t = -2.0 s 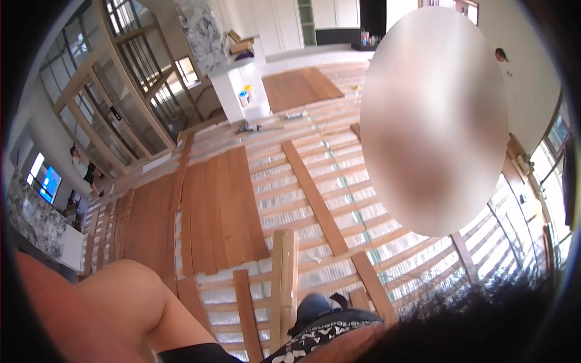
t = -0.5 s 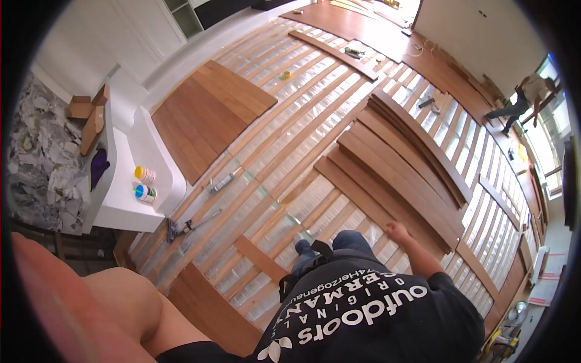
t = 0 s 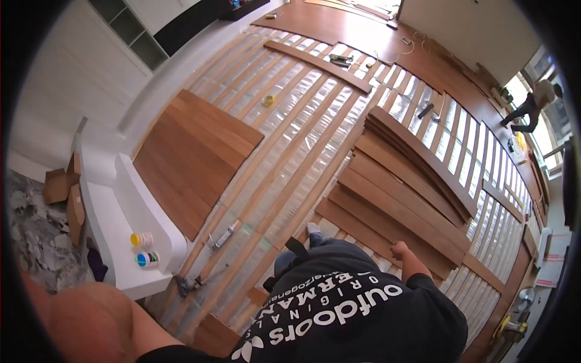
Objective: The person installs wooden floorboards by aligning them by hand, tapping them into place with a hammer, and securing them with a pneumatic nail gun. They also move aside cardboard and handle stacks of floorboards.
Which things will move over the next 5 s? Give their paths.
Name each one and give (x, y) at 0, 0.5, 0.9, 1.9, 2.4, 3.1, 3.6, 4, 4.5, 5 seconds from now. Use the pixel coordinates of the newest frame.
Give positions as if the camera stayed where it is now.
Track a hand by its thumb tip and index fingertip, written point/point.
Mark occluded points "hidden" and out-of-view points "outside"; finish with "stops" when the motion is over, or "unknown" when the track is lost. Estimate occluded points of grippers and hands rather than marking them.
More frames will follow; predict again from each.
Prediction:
right hand: (392, 249)/(394, 248) (344, 130)/(345, 130) (381, 139)/(381, 143) (332, 15)/(333, 18) (330, 3)/(331, 6) outside (312, 1)/(312, 1) (303, 33)/(302, 35) (337, 56)/(339, 58) (341, 47)/(340, 48)

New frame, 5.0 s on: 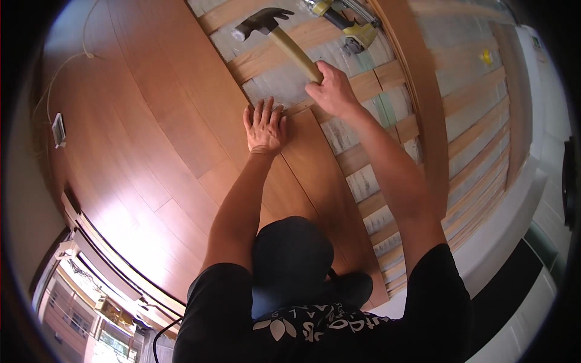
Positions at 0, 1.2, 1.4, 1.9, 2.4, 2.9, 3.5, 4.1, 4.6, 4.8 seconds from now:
claw hammer with yellow handle: (286, 44) (400, 269) (405, 271) (404, 274) (404, 276) (403, 276) (403, 277) (398, 282) (380, 266) (384, 230)
left hand: (284, 118)/(281, 106) (370, 259)/(380, 254) (365, 228)/(372, 220) (367, 223)/(376, 216) (371, 225)/(377, 216) (371, 224)/(376, 213) (372, 224)/(374, 211) (370, 262)/(381, 257) (308, 217)/(320, 198) (317, 220)/(326, 197)
right hand: (312, 84)/(318, 77) (408, 283)/(408, 278) (411, 287)/(410, 283) (410, 290)/(409, 285) (410, 290)/(409, 284) (410, 289)/(409, 283) (409, 288)/(408, 282) (404, 276)/(405, 271) (378, 250)/(378, 246) (379, 228)/(385, 225)

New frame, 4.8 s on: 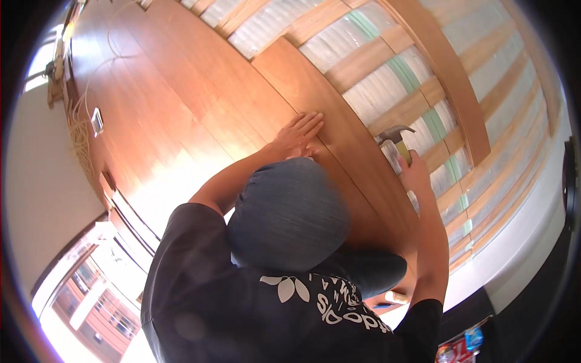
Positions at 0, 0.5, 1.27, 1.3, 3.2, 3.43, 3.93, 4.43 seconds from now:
claw hammer with yellow handle: (403, 152) (404, 116) (430, 204) (429, 205) (438, 219) stops
left hand: (320, 149)/(324, 121) (320, 157)/(323, 128) (307, 154)/(312, 126) (307, 153)/(311, 125) (458, 207)/(464, 206) (452, 235)/(458, 235) unknown
right hand: (401, 158)/(409, 157) (403, 139)/(410, 124) (434, 207)/(440, 200) (434, 209)/(439, 201) (372, 272)/(382, 275) (370, 272)/(379, 274) (364, 269)/(372, 270) (362, 268)/(370, 269)

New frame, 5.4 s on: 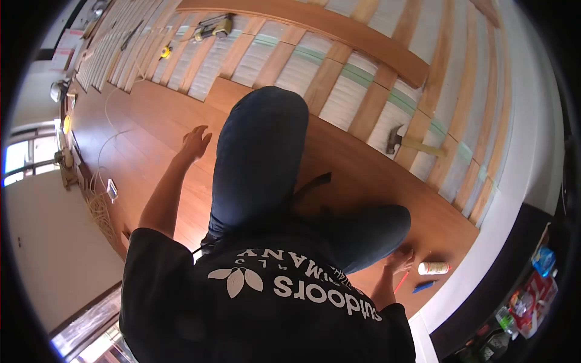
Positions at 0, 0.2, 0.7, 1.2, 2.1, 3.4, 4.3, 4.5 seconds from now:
claw hammer with yellow handle: (414, 144) (414, 144) (395, 140) (256, 46) (191, 84) (246, 57) (273, 64) (273, 64)
left hand: (215, 132)/(211, 124) (198, 163)/(194, 154) (220, 146)/(216, 134) (229, 125)/(222, 110) (227, 127)/(221, 113) (222, 126)/(220, 114) (286, 6)/(290, 2) (438, 68)/(441, 64)
right hand: (407, 247)/(416, 245) (425, 174)/(432, 163) (405, 147)/(408, 136) (279, 49)/(278, 39) (205, 81)/(202, 82) (284, 64)/(286, 58) (377, 280)/(379, 291) (376, 280)/(377, 290)

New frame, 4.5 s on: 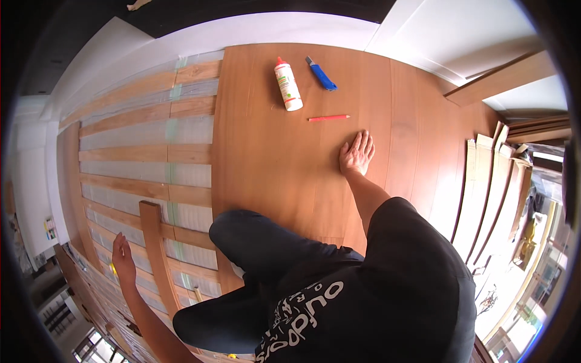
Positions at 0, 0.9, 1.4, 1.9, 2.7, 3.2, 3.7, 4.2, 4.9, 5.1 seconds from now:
claw hammer with yellow handle: (198, 295) (198, 295) (198, 295) (198, 295) (198, 295) (198, 295) (198, 295) (198, 295) (207, 302) (200, 281)
left hand: (126, 243)/(123, 235) (221, 119)/(210, 115) (223, 120)/(212, 115) (223, 120)/(212, 117) (224, 122)/(212, 117) (226, 118)/(211, 113) (164, 270)/(157, 261) (290, 318)/(282, 317) (262, 314)/(252, 314) (265, 315)/(252, 313)
right hand: (348, 144)/(362, 132) (352, 158)/(366, 143) (356, 156)/(370, 143) (355, 155)/(371, 145) (354, 155)/(372, 146) (352, 148)/(368, 137) (361, 131)/(370, 120) (181, 220)/(173, 217) (211, 288)/(207, 284) (206, 276)/(202, 272)

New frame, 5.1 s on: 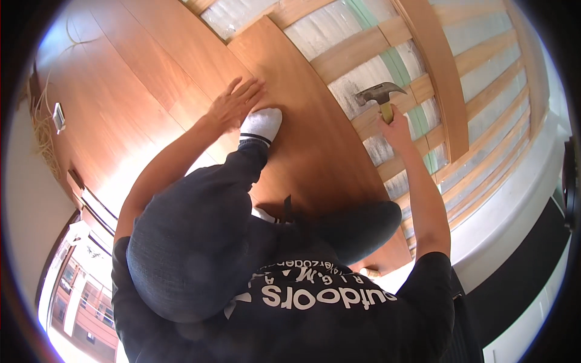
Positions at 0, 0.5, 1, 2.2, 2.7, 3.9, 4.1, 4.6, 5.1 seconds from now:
claw hammer with yellow handle: (385, 105) (374, 111) (391, 96) stops
yellow pneumatic nail gun: outside outside outside (265, 26) (261, 25) (322, 30) (307, 33) (297, 25) (348, 103)
left hand: (249, 107)/(266, 88) (252, 106)/(270, 87) outside (191, 18)/(189, 14) (190, 19)/(188, 15) (250, 15)/(250, 7) (271, 23)/(267, 15) (278, 27)/(273, 18) (274, 21)/(276, 11)
right hand: (379, 118)/(383, 108) (380, 130)/(386, 116) (371, 152)/(378, 141) (246, 33)/(249, 24) (239, 32)/(244, 29) (313, 6)/(314, 12) (304, 17)/(307, 19) (296, 11)/(296, 15) (347, 94)/(349, 91)

